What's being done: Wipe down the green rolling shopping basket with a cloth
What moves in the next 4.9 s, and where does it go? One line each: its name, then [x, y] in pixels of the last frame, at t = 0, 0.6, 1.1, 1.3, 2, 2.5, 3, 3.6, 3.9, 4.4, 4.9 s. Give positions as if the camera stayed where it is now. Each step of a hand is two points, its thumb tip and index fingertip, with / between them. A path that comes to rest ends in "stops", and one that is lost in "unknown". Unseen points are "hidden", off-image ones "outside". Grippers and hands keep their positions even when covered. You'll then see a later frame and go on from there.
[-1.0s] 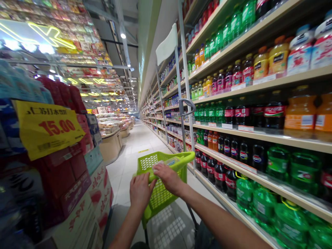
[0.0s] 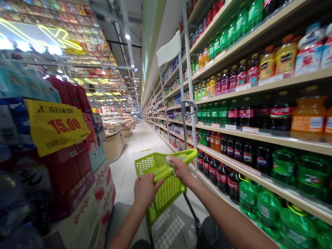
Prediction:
green rolling shopping basket: [162, 181] [155, 183] [158, 184] [158, 185] [160, 183] [161, 184] [161, 184] [162, 185] [164, 187] [164, 186] [166, 179]
white cloth: [170, 160] [172, 168] [177, 169] [188, 160] [171, 175] [192, 188] [193, 178] [185, 157] [171, 174] [159, 179] [159, 178]
left hand: [162, 178]/[154, 179] [170, 182]/[164, 171] [172, 189]/[168, 173] [167, 192]/[164, 176] [161, 198]/[161, 181] [162, 199]/[162, 181] [158, 199]/[158, 182] [153, 204]/[155, 185] [150, 205]/[151, 187] [140, 210]/[144, 189] [152, 186]/[151, 178]
right hand: [173, 166]/[166, 161] [179, 172]/[172, 168] [184, 173]/[176, 169] [192, 167]/[184, 163] [176, 179]/[169, 176] [197, 189]/[189, 185] [200, 181]/[192, 175] [190, 169]/[182, 162] [175, 180]/[167, 178] [160, 185]/[155, 183] [161, 187]/[155, 177]

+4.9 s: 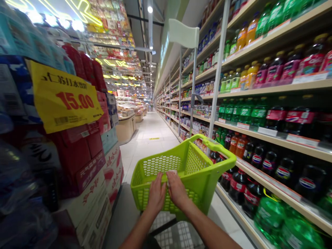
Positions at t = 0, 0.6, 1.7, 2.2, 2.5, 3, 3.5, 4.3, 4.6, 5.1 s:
green rolling shopping basket: [179, 178] [179, 174] [177, 173] [176, 175] [176, 173] stops
white cloth: [171, 175] [154, 178] [139, 182] [148, 184] [166, 198] [189, 182] [202, 179] [214, 164] [211, 179] [228, 156]
left hand: [163, 183]/[163, 173] [148, 184]/[153, 177] [132, 191]/[137, 182] [141, 194]/[148, 187] [160, 201]/[166, 196] [186, 191]/[190, 188] [201, 187]/[205, 185] [215, 174]/[218, 172] [212, 186]/[217, 184] [195, 174]/[194, 160]
right hand: [172, 185]/[166, 173] [188, 177]/[184, 170] [184, 176]/[181, 169] [184, 177]/[181, 170] [185, 178]/[181, 170] [208, 166]/[203, 159] [218, 158]/[214, 154] [223, 159]/[216, 157] [225, 161]/[220, 156] [227, 161]/[224, 151]

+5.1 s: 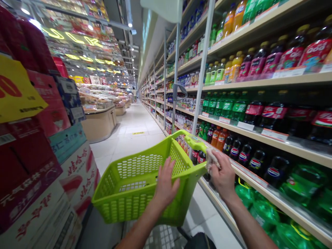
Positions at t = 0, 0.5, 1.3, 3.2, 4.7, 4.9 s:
green rolling shopping basket: [150, 181] [149, 180] [152, 179] [159, 177] [153, 172] [154, 172]
white cloth: [211, 158] [203, 157] [196, 161] hidden [175, 174] [187, 180]
left hand: [174, 180]/[174, 164] [158, 190]/[163, 179] [161, 191]/[166, 175] [92, 217]/[103, 194] [152, 194]/[156, 175] [153, 196]/[159, 176]
right hand: [209, 164]/[206, 153] [203, 160]/[200, 154] [195, 167]/[191, 159] [124, 215]/[119, 206] [179, 184]/[173, 176] [193, 184]/[187, 174]

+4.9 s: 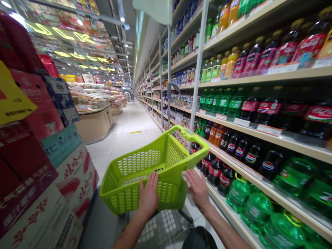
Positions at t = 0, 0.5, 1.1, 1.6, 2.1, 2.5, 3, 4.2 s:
white cloth: [186, 177] [198, 158] [198, 151] [192, 153] [173, 165] [165, 170] [167, 170] [170, 170]
left hand: [152, 194]/[157, 174] [153, 195]/[157, 175] [153, 197]/[157, 177] [154, 197]/[157, 177] [153, 198]/[157, 177] [148, 200]/[152, 178] [143, 203]/[148, 180] [147, 203]/[149, 180]
right hand: [191, 181]/[185, 172] [200, 167]/[198, 157] [197, 157]/[194, 148] [196, 157]/[192, 150] [180, 168]/[174, 162] [173, 172]/[167, 164] [169, 172]/[164, 166] [170, 174]/[165, 167]

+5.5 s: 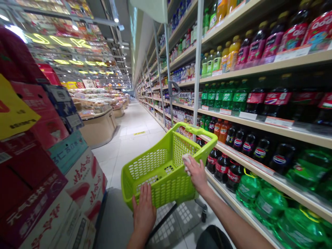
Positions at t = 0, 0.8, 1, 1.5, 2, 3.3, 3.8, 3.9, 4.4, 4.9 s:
green rolling shopping basket: [168, 167] [166, 161] [167, 161] [169, 162] [170, 162] [161, 158] [159, 159] [157, 158] [155, 160] [156, 161]
white cloth: [186, 162] [169, 169] [155, 186] [177, 176] [187, 180] [180, 186] [188, 188] [189, 178] [183, 171] [179, 174]
left hand: [148, 205]/[149, 185] [143, 211]/[145, 188] [148, 212]/[149, 189] [149, 202]/[153, 185] [154, 204]/[158, 184] [161, 197]/[167, 181] [158, 201]/[164, 184] [158, 202]/[163, 185] [158, 206]/[162, 186] [150, 205]/[152, 185]
right hand: [188, 169]/[182, 163] [171, 178]/[164, 171] [164, 190]/[156, 185] [180, 181]/[173, 174] [190, 185]/[182, 176] [186, 191]/[179, 183] [192, 187]/[185, 177] [193, 183]/[186, 173] [188, 180]/[182, 170] [180, 181]/[173, 174]

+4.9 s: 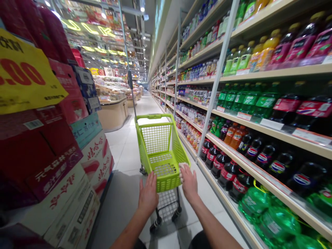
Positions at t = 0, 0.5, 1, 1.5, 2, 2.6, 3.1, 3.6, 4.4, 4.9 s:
white cloth: [183, 170] [171, 175] [172, 173] [175, 176] [165, 175] [183, 172] [185, 170] [191, 166] [178, 174] [189, 168]
left hand: [151, 193]/[155, 175] [150, 192]/[155, 175] [150, 192]/[156, 176] [151, 193]/[157, 176] [153, 193]/[159, 175] [152, 194]/[159, 175] [159, 193]/[163, 176] stops
right hand: [183, 177]/[177, 169] [175, 178]/[169, 170] [175, 179]/[169, 172] [179, 178]/[173, 170] [172, 184]/[164, 176] [187, 175]/[180, 168] [188, 175]/[182, 168] [192, 174]/[186, 166] [184, 178]/[177, 171] [190, 174]/[183, 167]

